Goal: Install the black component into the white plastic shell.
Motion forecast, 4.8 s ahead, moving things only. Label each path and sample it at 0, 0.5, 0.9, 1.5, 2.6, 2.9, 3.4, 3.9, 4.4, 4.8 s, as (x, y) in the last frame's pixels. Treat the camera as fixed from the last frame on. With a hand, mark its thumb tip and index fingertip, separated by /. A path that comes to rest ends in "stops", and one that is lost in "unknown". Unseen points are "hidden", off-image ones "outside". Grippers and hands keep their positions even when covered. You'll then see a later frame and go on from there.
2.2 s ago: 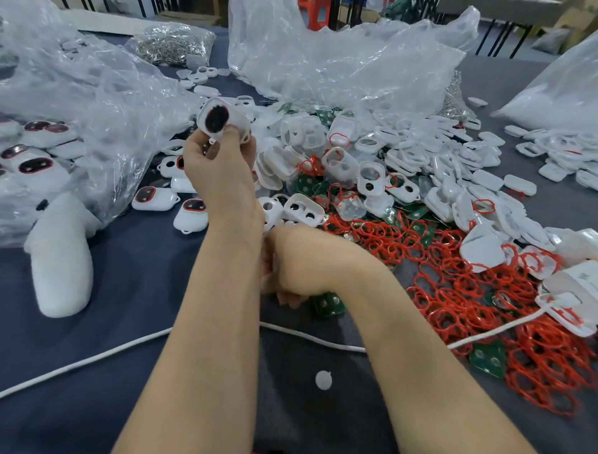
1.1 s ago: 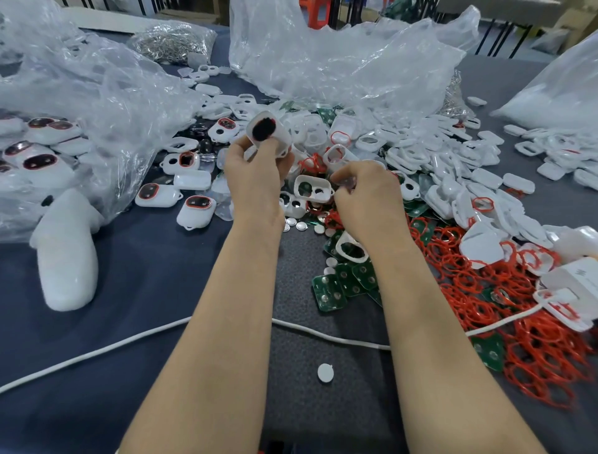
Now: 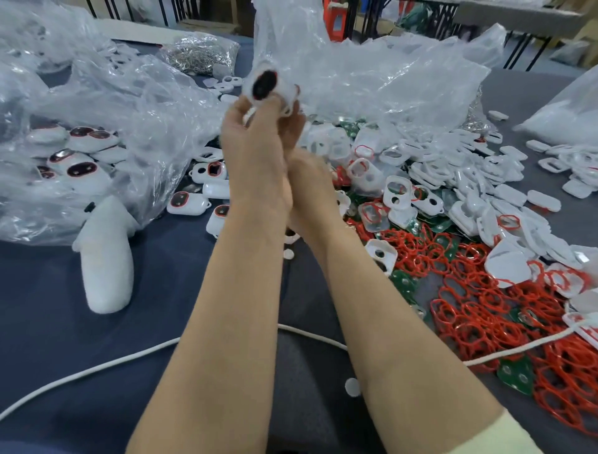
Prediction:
white plastic shell with black lens: (269, 89) (169, 88) (324, 134) (360, 176) (359, 178) (371, 190) (355, 179) (370, 190) (372, 190) (371, 182)
translucent plastic insert: hidden hidden (377, 135) (383, 170) (401, 167) (397, 168) (423, 160) (373, 187) (373, 189) (371, 182)
left hand: (284, 102)/(275, 90) (186, 103)/(175, 94) (328, 140)/(319, 135) (361, 179)/(356, 170) (341, 175)/(354, 168) (374, 196)/(368, 183) (358, 185)/(354, 172) (348, 159)/(374, 175) (366, 163)/(385, 181) (370, 184)/(371, 170)
right hand: (277, 168)/(271, 167) (261, 147)/(254, 145) (382, 121)/(387, 119) (390, 172)/(390, 170) (415, 161)/(412, 162) (411, 167)/(415, 161) (439, 158)/(441, 151) (377, 171)/(379, 163) (377, 175)/(373, 170) (398, 162)/(390, 165)

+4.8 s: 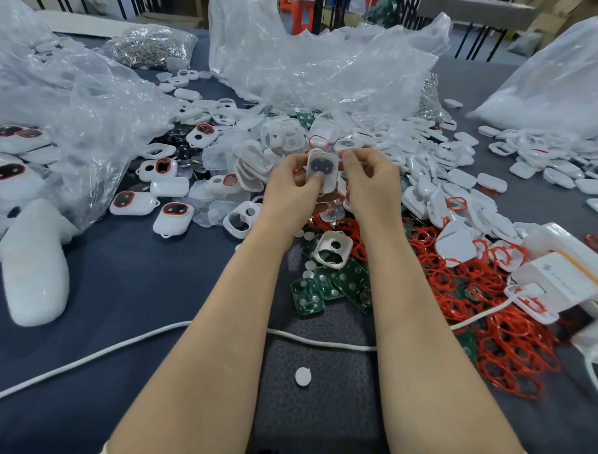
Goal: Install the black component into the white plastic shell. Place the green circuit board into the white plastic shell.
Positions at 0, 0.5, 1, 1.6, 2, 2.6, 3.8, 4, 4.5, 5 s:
white plastic shell with black lens: (321, 171) (313, 168) (269, 152) (258, 151) (276, 159) (308, 173) (319, 183) (318, 184) (318, 185) (320, 180)
translucent plastic insert: (321, 171) (313, 168) (269, 152) (258, 151) (276, 159) (308, 173) hidden hidden hidden hidden
green circuit board: (306, 296) (306, 296) (306, 296) (306, 294) (315, 199) (341, 159) (323, 180) stops
left hand: (321, 173)/(320, 159) (308, 163)/(304, 158) (267, 146)/(262, 143) (258, 141)/(254, 141) (275, 156)/(273, 151) (300, 167)/(307, 159) (311, 174)/(320, 168) (312, 175)/(322, 169) (312, 175)/(321, 169) (319, 178)/(322, 166)
right hand: (346, 150)/(339, 153) (354, 145)/(347, 146) (357, 180)/(353, 172) (288, 325)/(307, 277) (311, 209)/(308, 202) (342, 169)/(347, 143) (334, 164)/(329, 158) (331, 167)/(325, 162) (326, 166)/(319, 163) (327, 164)/(328, 158)

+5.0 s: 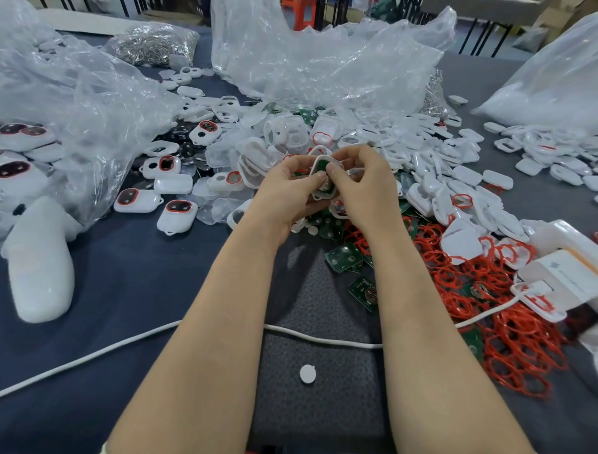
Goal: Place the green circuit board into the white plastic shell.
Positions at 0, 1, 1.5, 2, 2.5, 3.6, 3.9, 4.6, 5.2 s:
white plastic shell with black lens: (324, 177) (267, 149) (325, 158) (325, 155) (318, 155) (318, 161) (320, 162) (315, 161) (315, 158)
green circuit board: (323, 176) (267, 148) (324, 155) (324, 153) (317, 153) (318, 160) (320, 161) (315, 160) (315, 157)
left hand: (323, 175)/(326, 163) (267, 146)/(258, 139) (323, 164)/(323, 148) (322, 162)/(324, 144) (308, 157)/(312, 146) (307, 161)/(314, 150) (313, 162)/(318, 150) (317, 165)/(312, 150) (317, 164)/(312, 148)
right hand: (330, 161)/(332, 155) (386, 174)/(383, 163) (330, 162)/(328, 153) (331, 160)/(327, 150) (322, 162)/(329, 136) (314, 170)/(322, 146) (313, 172)/(325, 148) (316, 174)/(321, 146) (314, 173)/(319, 145)

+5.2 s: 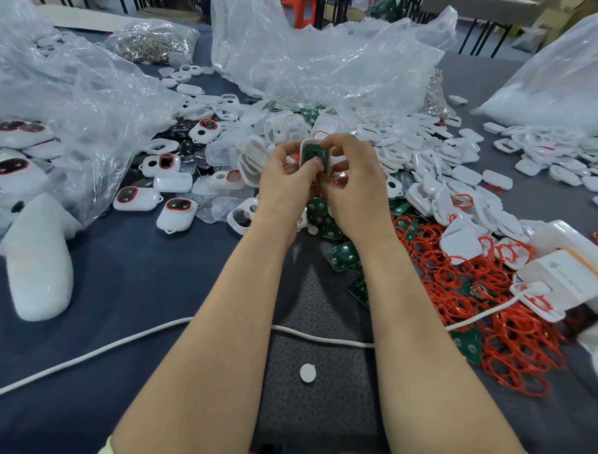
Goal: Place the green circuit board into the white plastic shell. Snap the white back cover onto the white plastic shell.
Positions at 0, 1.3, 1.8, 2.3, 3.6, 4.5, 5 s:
white plastic shell with black lens: (315, 157) (321, 162) (283, 151) (265, 148) (306, 164) (301, 157) (305, 161)
green circuit board: (315, 156) (321, 162) (283, 150) (265, 147) (306, 164) (301, 157) hidden
white back cover: hidden hidden hidden hidden (343, 148) (329, 141) (310, 155)
left hand: (317, 163)/(313, 147) (323, 168)/(325, 151) (286, 153)/(277, 143) (266, 146)/(259, 140) (307, 164)/(301, 152) (288, 155)/(294, 146) (292, 162)/(301, 147)
right hand: (315, 172)/(319, 144) (331, 156)/(330, 160) (381, 160)/(372, 148) (322, 131)/(315, 116) (355, 144)/(350, 134) (340, 149)/(338, 142) (317, 151)/(319, 152)

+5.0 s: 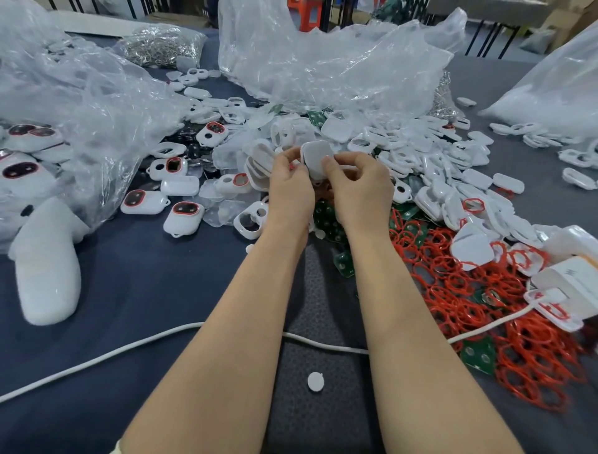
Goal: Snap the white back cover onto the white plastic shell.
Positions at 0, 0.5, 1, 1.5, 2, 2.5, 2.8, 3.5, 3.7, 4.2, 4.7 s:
white plastic shell with black lens: (313, 164) (320, 163) (325, 165) (315, 165) (309, 162) (312, 162) (308, 159) (307, 160) (307, 160) (304, 162) (301, 160)
white back cover: (318, 158) (322, 156) (326, 159) (316, 157) (310, 156) (314, 157) (311, 154) (308, 154) (308, 154) (304, 157) (302, 154)
left hand: (299, 165)/(309, 150) (322, 158)/(318, 149) (311, 158)/(324, 152) (302, 168)/(307, 154) (299, 163)/(303, 157) (305, 162)/(307, 144) (306, 163)/(308, 146) (300, 161)/(302, 142) (300, 162)/(302, 144) (300, 161)/(297, 148) (297, 163)/(296, 146)
right hand: (326, 154)/(328, 155) (333, 151)/(330, 150) (338, 147)/(335, 152) (317, 160)/(325, 154) (310, 167)/(319, 157) (312, 162)/(324, 154) (312, 161)/(320, 156) (312, 164)/(315, 153) (310, 164)/(315, 154) (307, 165)/(310, 172) (303, 160)/(307, 166)

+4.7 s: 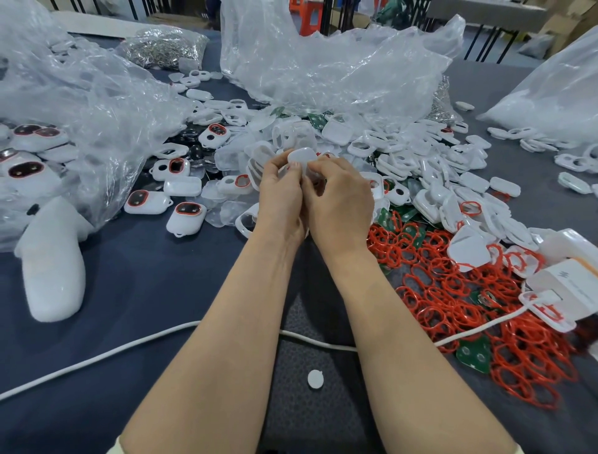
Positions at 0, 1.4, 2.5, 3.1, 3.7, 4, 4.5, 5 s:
white plastic shell with black lens: (302, 163) (315, 164) (311, 165) (303, 165) (302, 163) (302, 163) (296, 163) (292, 163)
white back cover: (303, 157) (317, 158) (358, 146) (334, 145) (304, 159) (305, 159) (298, 159) (293, 157)
left hand: (297, 166)/(296, 149) (314, 164)/(312, 148) (313, 166)/(304, 152) (305, 162)/(295, 152) (284, 155)/(295, 155) (291, 168)/(293, 150) (276, 159)/(285, 154) (286, 155)/(284, 153)
right hand: (304, 163)/(307, 168) (330, 161)/(333, 145) (346, 152)/(367, 143) (324, 154)/(340, 145) (299, 171)/(308, 157) (298, 170)/(308, 159) (293, 173)/(302, 159) (296, 165)/(296, 154)

